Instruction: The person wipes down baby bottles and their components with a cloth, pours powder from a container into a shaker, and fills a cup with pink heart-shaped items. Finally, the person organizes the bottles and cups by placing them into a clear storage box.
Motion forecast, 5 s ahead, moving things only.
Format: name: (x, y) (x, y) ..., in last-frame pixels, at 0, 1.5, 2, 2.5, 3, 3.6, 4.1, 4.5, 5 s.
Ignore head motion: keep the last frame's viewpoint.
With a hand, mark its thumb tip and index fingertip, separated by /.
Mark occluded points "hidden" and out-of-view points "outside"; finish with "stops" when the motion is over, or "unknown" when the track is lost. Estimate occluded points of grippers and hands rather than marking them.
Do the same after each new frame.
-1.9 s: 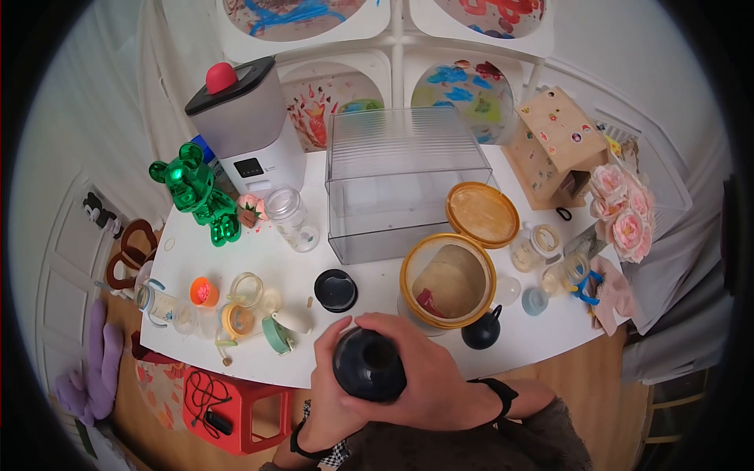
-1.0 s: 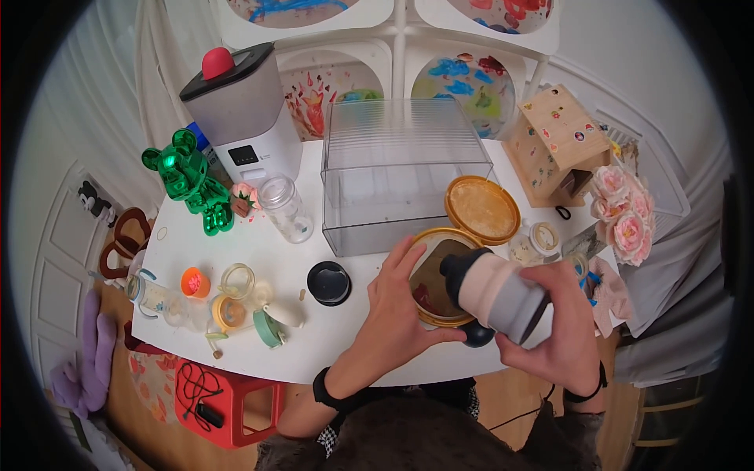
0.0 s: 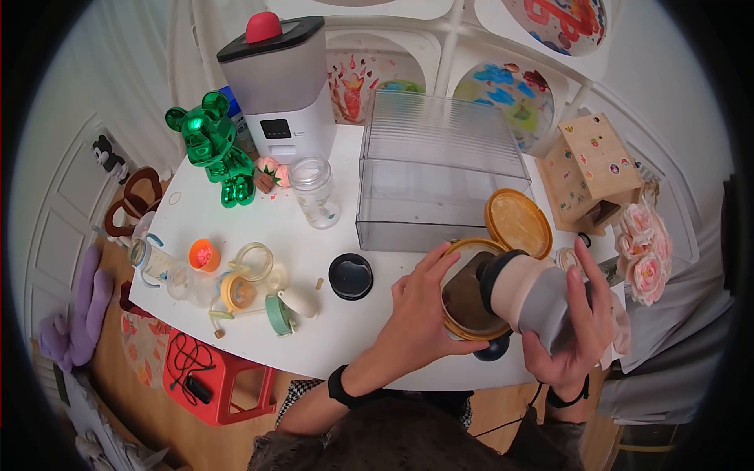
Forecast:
black funnel lid: (494, 279) (482, 285) (472, 287) (471, 285) (490, 279) (475, 284) (485, 279) (484, 276) (493, 264)
pink stackable powder cup: (515, 290) (502, 285) (487, 283) (487, 283) (515, 280) (491, 282) (503, 279) (501, 277) (504, 268)
gray stackable powder container: (550, 307) (543, 287) (524, 278) (525, 278) (561, 282) (532, 278) (549, 281) (543, 277) (541, 277)
right hand: (529, 328)/(562, 265) (531, 308)/(538, 241) (521, 302)/(519, 244) (523, 302)/(524, 243) (549, 312)/(562, 239) (525, 301)/(524, 244) (536, 304)/(543, 242) (531, 302)/(537, 240) (526, 306)/(530, 246)

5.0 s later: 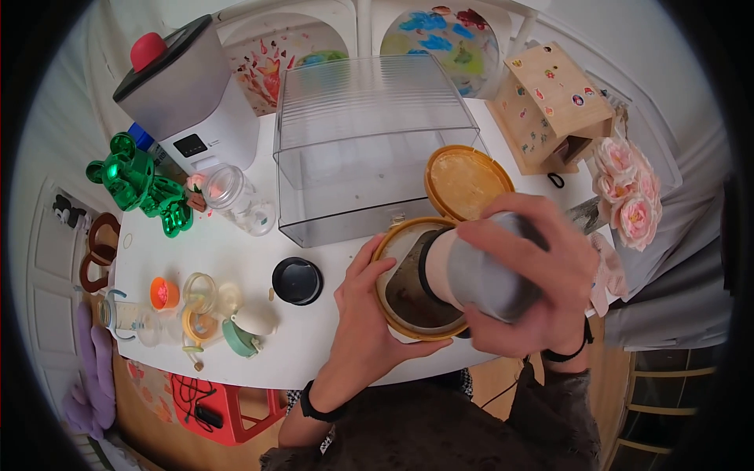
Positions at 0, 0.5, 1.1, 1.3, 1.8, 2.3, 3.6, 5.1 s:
black funnel lid: (426, 263) (417, 267) (422, 291) (417, 294) (410, 294) (413, 288) (403, 290) (405, 289)
pink stackable powder cup: (442, 265) (429, 269) (446, 292) (433, 293) (427, 292) (437, 287) (421, 289) (425, 290)
gray stackable powder container: (495, 268) (478, 275) (504, 297) (487, 295) (480, 286) (499, 286) (475, 282) (481, 283)
left hand: (442, 337)/(391, 256) (442, 337)/(390, 256) (443, 337)/(391, 257) (444, 339)/(390, 259) (442, 338)/(389, 261) (443, 338)/(387, 259) (443, 338)/(388, 259) (427, 353)/(368, 276)
right hand: (483, 304)/(473, 232) (465, 307)/(449, 245) (490, 329)/(487, 258) (481, 326)/(473, 253) (483, 318)/(463, 244) (496, 317)/(488, 233) (475, 313)/(460, 233) (472, 305)/(447, 232)

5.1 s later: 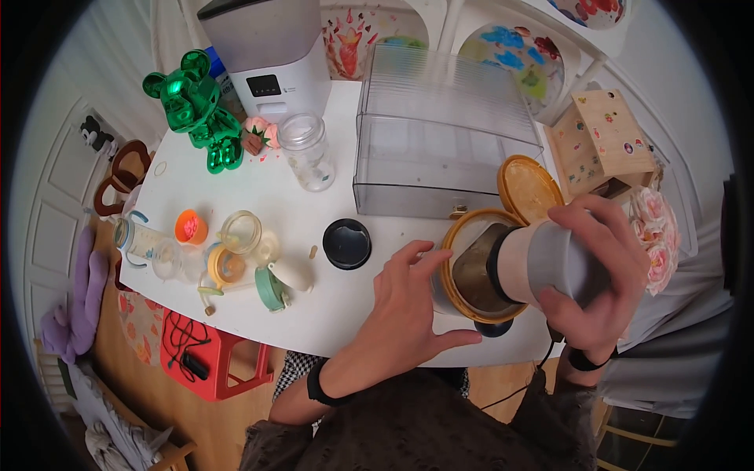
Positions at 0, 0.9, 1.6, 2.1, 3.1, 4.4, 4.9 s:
black funnel lid: (497, 260) hidden (489, 255) (481, 258) (487, 263) (468, 267) (337, 331)
pink stackable powder cup: (515, 264) (503, 267) (503, 253) (497, 258) (502, 265) (508, 314) hidden
gray stackable powder container: (562, 265) (544, 262) (546, 243) (539, 250) (542, 259) (519, 344) hidden
left hand: (473, 335)/(446, 248) (456, 342)/(425, 266) (459, 342)/(434, 265) (453, 336)/(449, 264) (452, 336)/(446, 265) (484, 382)/(452, 274) (360, 348)/(322, 292)
right hand: (546, 285)/(548, 217) (545, 286)/(543, 217) (537, 267)/(529, 203) (534, 271)/(524, 206) (546, 285)/(546, 221) (545, 341)/(533, 279) (339, 388)/(358, 299)

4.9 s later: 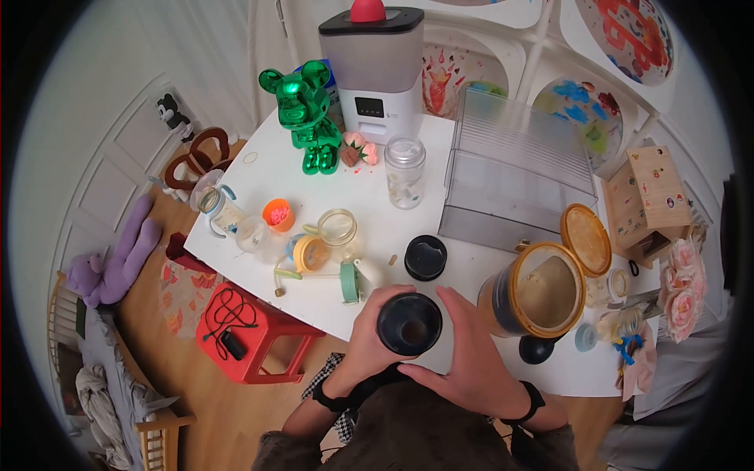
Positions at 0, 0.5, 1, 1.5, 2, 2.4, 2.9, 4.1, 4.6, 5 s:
black funnel lid: (410, 324) (419, 331) (427, 329) (435, 332) (440, 326) (434, 357) (430, 374) (452, 343) (452, 336) hidden
pink stackable powder cup: hidden hidden hidden hidden hidden (403, 354) (399, 373) (396, 323) (407, 313) (427, 325)
gray stackable powder container: hidden hidden hidden hidden hidden hidden hidden (370, 326) (381, 319) (404, 327)
left hand: (425, 344)/(406, 287) (435, 342)/(418, 285) (441, 357)/(398, 260) (437, 349)/(431, 308) (434, 367)/(425, 310) (415, 378)/(427, 324) (395, 402)/(437, 359) (400, 353)/(401, 292) (419, 345)/(404, 284) (434, 354)/(421, 292)
right hand: (406, 369)/(446, 289) (406, 360)/(429, 298) (411, 359)/(443, 295) (409, 353)/(444, 298) (435, 356)/(453, 293) (430, 375)/(432, 322) (453, 393)/(414, 383) (455, 362)/(449, 327) (449, 362)/(457, 310) (406, 350)/(440, 293)

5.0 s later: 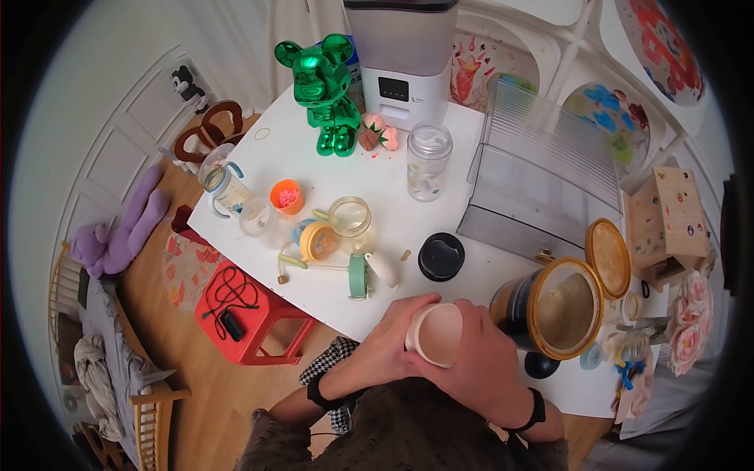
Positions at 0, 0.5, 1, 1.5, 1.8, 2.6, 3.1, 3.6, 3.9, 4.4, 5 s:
black funnel lid: hidden hidden hidden hidden hidden (461, 344) (482, 336) (490, 363) (488, 360) (533, 326) (510, 375)
pink stackable powder cup: (438, 334) (431, 356) (430, 354) (443, 323) (436, 312) (437, 306) stops
gray stackable powder container: (412, 333) (407, 330) (402, 327) (398, 325) (381, 307) (384, 281) (446, 314) (460, 353) (452, 350) (490, 326) (477, 358)
left hand: (441, 364)/(435, 298) (422, 388)/(441, 331) (426, 379)/(433, 317) (403, 358)/(411, 301) (398, 340)/(387, 280) (413, 297)/(369, 248) (456, 356)/(458, 277) (465, 388)/(500, 320) (458, 391)/(495, 328) (506, 349)/(520, 277) (480, 402)/(527, 291)
right hand: (413, 358)/(456, 302) (439, 389)/(424, 346) (427, 382)/(425, 333) (451, 355)/(436, 313) (439, 338)/(442, 286) (447, 364)/(470, 320) (452, 373)/(490, 308) (493, 396)/(483, 347) (479, 395)/(483, 343) (483, 356)/(548, 299) (501, 418)/(504, 358)

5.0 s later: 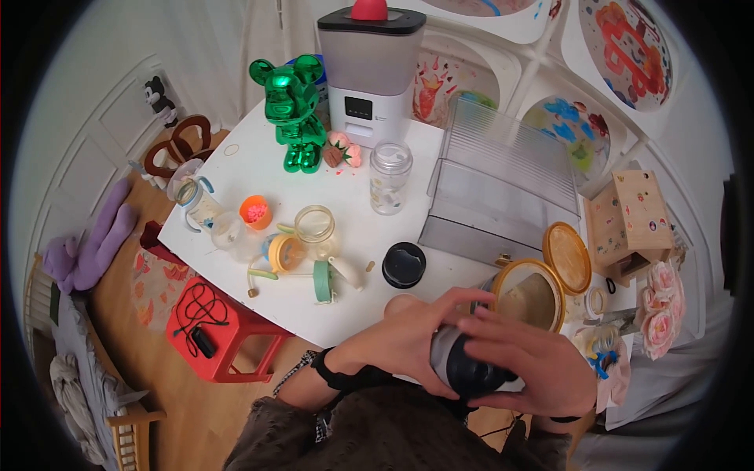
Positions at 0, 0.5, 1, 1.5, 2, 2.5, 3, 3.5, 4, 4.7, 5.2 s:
black funnel lid: (477, 365) (494, 367) (505, 307) (517, 308) (518, 351) (524, 354) (547, 319) (555, 343) (566, 350) (574, 308) (592, 306)
gray stackable powder container: (444, 353) (455, 358) (468, 315) (477, 312) (474, 350) (493, 348) (502, 323) (508, 340) (517, 352) (534, 316) (549, 331)
left hand: (452, 395)/(486, 289) (465, 407)/(491, 275) (494, 348)/(463, 242) (498, 345)/(486, 262) (488, 396)/(509, 289) (515, 390)/(520, 285) (520, 366)/(514, 287) (516, 379)/(532, 303) (535, 400)/(547, 314) (559, 352)/(555, 245) (574, 362)/(553, 258)
right hand: (474, 407)/(469, 349) (482, 406)/(491, 348) (491, 361)/(533, 275) (486, 349)/(536, 276) (528, 386)/(513, 309) (517, 396)/(519, 320) (523, 370)/(549, 284) (542, 382)/(554, 309) (552, 407)/(564, 312) (559, 323)/(583, 258) (587, 311)/(585, 272)

